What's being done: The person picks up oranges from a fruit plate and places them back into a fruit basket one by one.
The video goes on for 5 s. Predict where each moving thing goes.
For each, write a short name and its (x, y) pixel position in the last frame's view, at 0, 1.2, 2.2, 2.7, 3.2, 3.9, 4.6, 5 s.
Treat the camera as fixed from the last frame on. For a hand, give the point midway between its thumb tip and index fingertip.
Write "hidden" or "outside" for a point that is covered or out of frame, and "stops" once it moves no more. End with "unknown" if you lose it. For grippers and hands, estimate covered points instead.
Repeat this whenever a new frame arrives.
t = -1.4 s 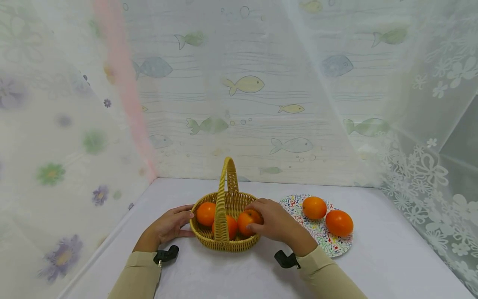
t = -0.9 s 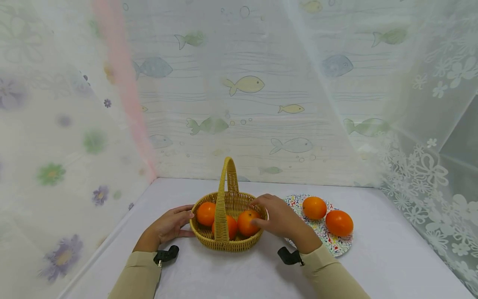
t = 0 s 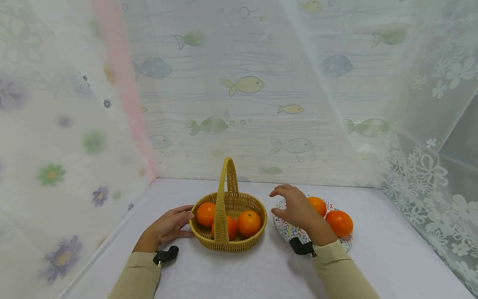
right hand: (268, 204) (288, 199) (299, 203) (301, 207) stops

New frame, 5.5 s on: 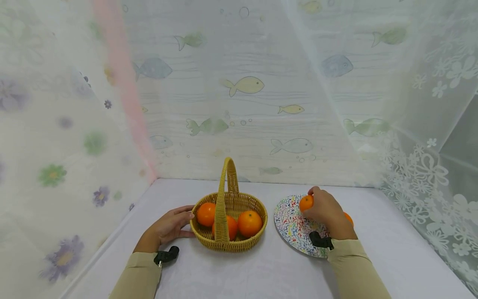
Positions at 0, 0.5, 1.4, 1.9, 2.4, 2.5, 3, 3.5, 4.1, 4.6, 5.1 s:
orange: (309, 204) (305, 202) (304, 197) (300, 196) (291, 196) (290, 196) (284, 198) (278, 197) (263, 193) (255, 193) (248, 195)
right hand: (303, 205) (300, 201) (298, 195) (295, 195) (286, 196) (285, 197) (279, 198) (273, 197) (257, 193) (250, 192) (244, 195)

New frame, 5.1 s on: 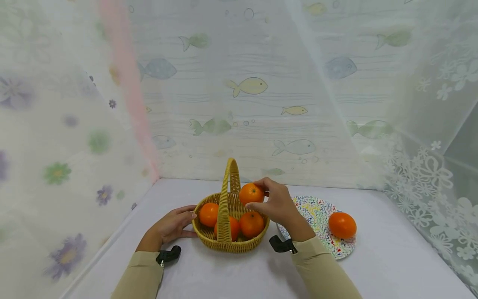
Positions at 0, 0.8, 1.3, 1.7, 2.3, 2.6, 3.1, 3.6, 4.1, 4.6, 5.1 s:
orange: (251, 195) (246, 199) (247, 202) (248, 204) (247, 207) (246, 209) stops
right hand: (247, 195) (243, 197) (244, 200) (245, 201) (245, 203) (244, 205) (244, 206) (244, 205) (245, 205) (245, 204) (252, 204)

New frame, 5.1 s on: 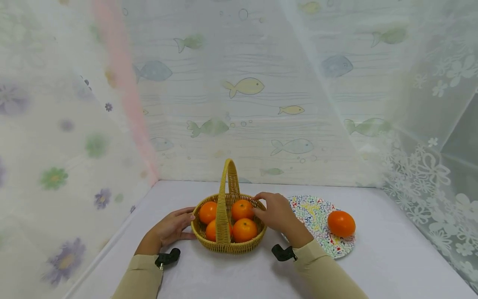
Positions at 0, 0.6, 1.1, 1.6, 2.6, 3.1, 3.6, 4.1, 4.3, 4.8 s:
orange: (341, 223) (341, 223) (341, 223) (340, 223) (339, 221) (335, 220) (333, 218) (331, 214) (330, 212) (329, 207)
right hand: (251, 205) (270, 206) (293, 208) (309, 211) (327, 225) (328, 220) (327, 217) (325, 215) (324, 212) (319, 203)

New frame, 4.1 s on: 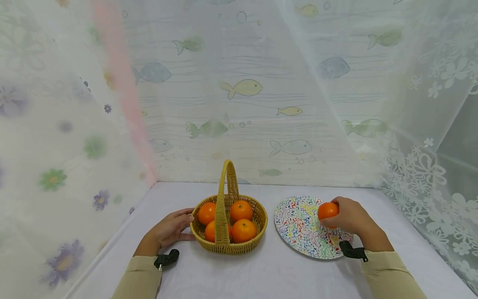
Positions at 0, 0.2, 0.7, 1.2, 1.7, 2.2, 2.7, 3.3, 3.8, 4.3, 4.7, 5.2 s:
orange: (329, 214) (329, 212) (327, 207) (326, 205) (327, 203) (327, 204) (326, 202) (322, 199) (314, 198) (301, 194) (291, 192) (279, 193)
right hand: (324, 215) (323, 212) (318, 203) (317, 198) (319, 199) (317, 199) (319, 196) (317, 196) (309, 194) (296, 191) (286, 190) (274, 190)

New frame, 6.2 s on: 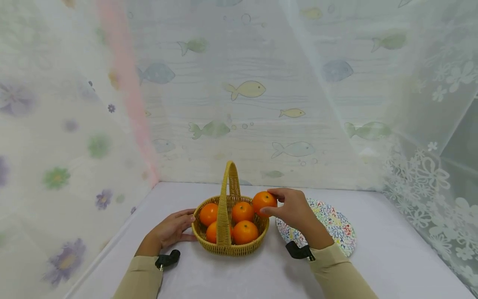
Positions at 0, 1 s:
orange: (264, 203) (256, 210)
right hand: (260, 201) (253, 208)

